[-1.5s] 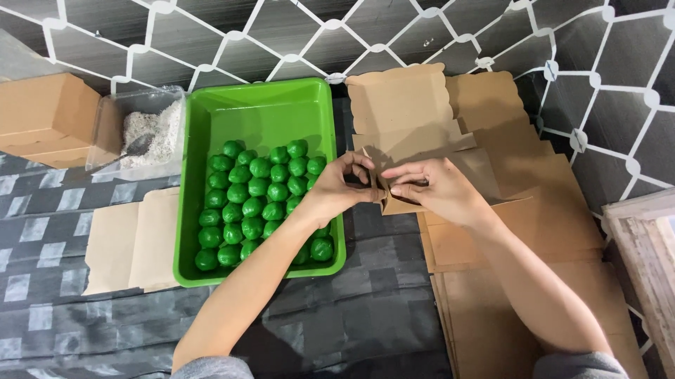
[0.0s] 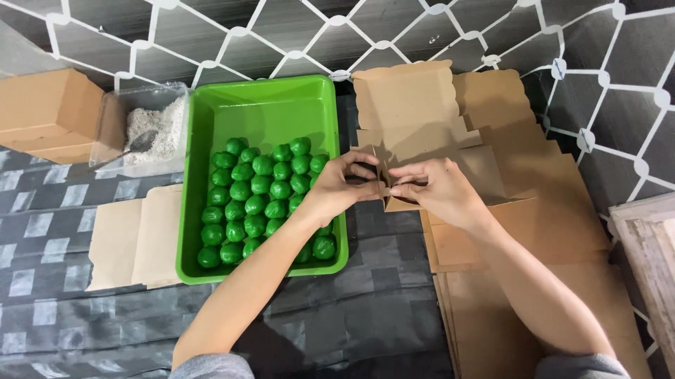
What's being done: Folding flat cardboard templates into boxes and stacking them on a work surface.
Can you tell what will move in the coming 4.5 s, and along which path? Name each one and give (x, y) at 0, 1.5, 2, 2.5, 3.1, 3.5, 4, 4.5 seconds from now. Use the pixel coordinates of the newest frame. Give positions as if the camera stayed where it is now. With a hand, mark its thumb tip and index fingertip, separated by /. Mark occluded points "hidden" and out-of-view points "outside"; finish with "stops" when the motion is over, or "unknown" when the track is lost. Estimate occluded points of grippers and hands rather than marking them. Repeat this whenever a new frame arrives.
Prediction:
left hand: (384, 186)/(378, 164) (384, 194)/(383, 167) (401, 218)/(390, 170) (402, 216)/(399, 172) (395, 213)/(391, 193) (398, 213)/(388, 192) (397, 212)/(389, 192) (391, 209)/(394, 190)
right hand: (390, 191)/(388, 176) (397, 194)/(390, 171) (392, 201)/(393, 172) (401, 198)/(401, 173) (397, 200)/(395, 178) (396, 196)/(390, 181) (396, 200)/(393, 186) (392, 197)/(393, 185)

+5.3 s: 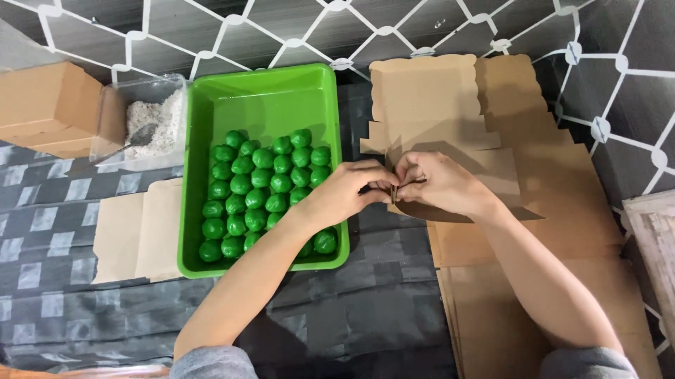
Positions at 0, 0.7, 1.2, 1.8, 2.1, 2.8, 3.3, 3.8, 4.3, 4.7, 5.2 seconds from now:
brown cardboard box template with scalloped lid: (431, 139) (429, 139) (431, 139) (436, 141) (440, 141) (424, 140) (418, 139) (410, 138) (408, 134) stops
left hand: (394, 198)/(397, 187) (395, 192)/(394, 193) (396, 191)/(391, 189) (388, 189)/(392, 187) (378, 193)/(381, 196) (496, 207)/(513, 198) (473, 201)/(469, 176) (457, 183)/(452, 164) (454, 180)/(452, 174) (451, 185)/(443, 158) (457, 181)/(444, 161)
right hand: (403, 194)/(400, 185) (403, 194)/(398, 185) (400, 191)/(393, 184) (448, 160)/(444, 150) (512, 166)/(523, 162) (499, 159)/(496, 145) (490, 167)/(485, 151) (469, 197)/(469, 178) (460, 189)/(458, 169) (466, 185)/(456, 166) (466, 183)/(457, 174)

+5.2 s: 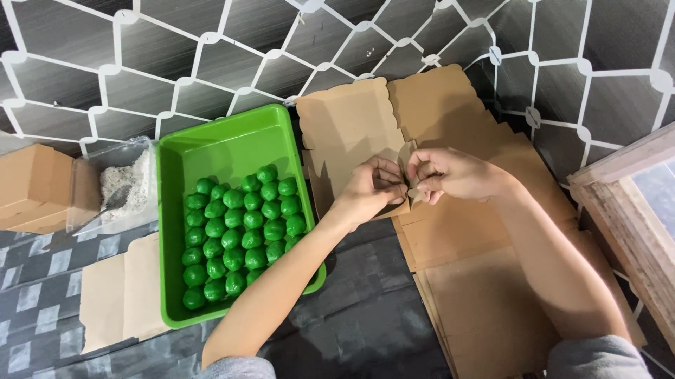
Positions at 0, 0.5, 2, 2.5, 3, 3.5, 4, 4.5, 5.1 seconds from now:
left hand: (410, 187)/(397, 171) (409, 187)/(398, 171) (411, 197)/(406, 181) (410, 197)/(409, 185) (412, 196)/(407, 181) (413, 193)/(405, 177) (414, 191)/(408, 177) (413, 191)/(408, 175) (414, 189)/(405, 171)
right hand: (420, 188)/(411, 180) (420, 190)/(413, 183) (414, 198)/(413, 182) (413, 197)/(415, 176) (411, 196)/(410, 176) (416, 190)/(415, 169) (416, 191)/(418, 168) (416, 191)/(418, 176) (418, 191)/(422, 177)

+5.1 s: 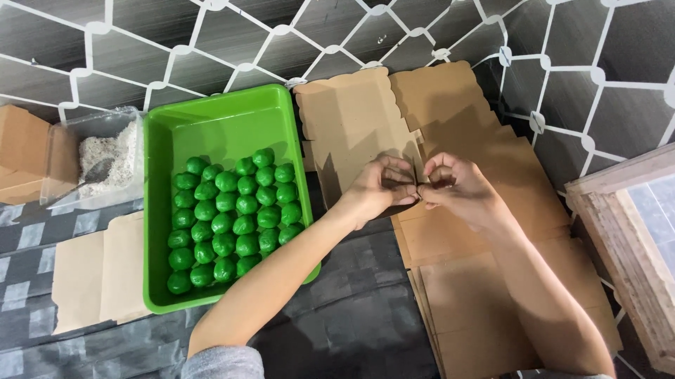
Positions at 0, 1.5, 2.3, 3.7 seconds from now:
left hand: (416, 187)/(408, 167) (419, 189)/(407, 167) (418, 199)/(414, 175) (423, 195)/(411, 186)
right hand: (420, 189)/(425, 175) (422, 194)/(427, 178) (427, 179)/(425, 181) (415, 195)/(419, 198)

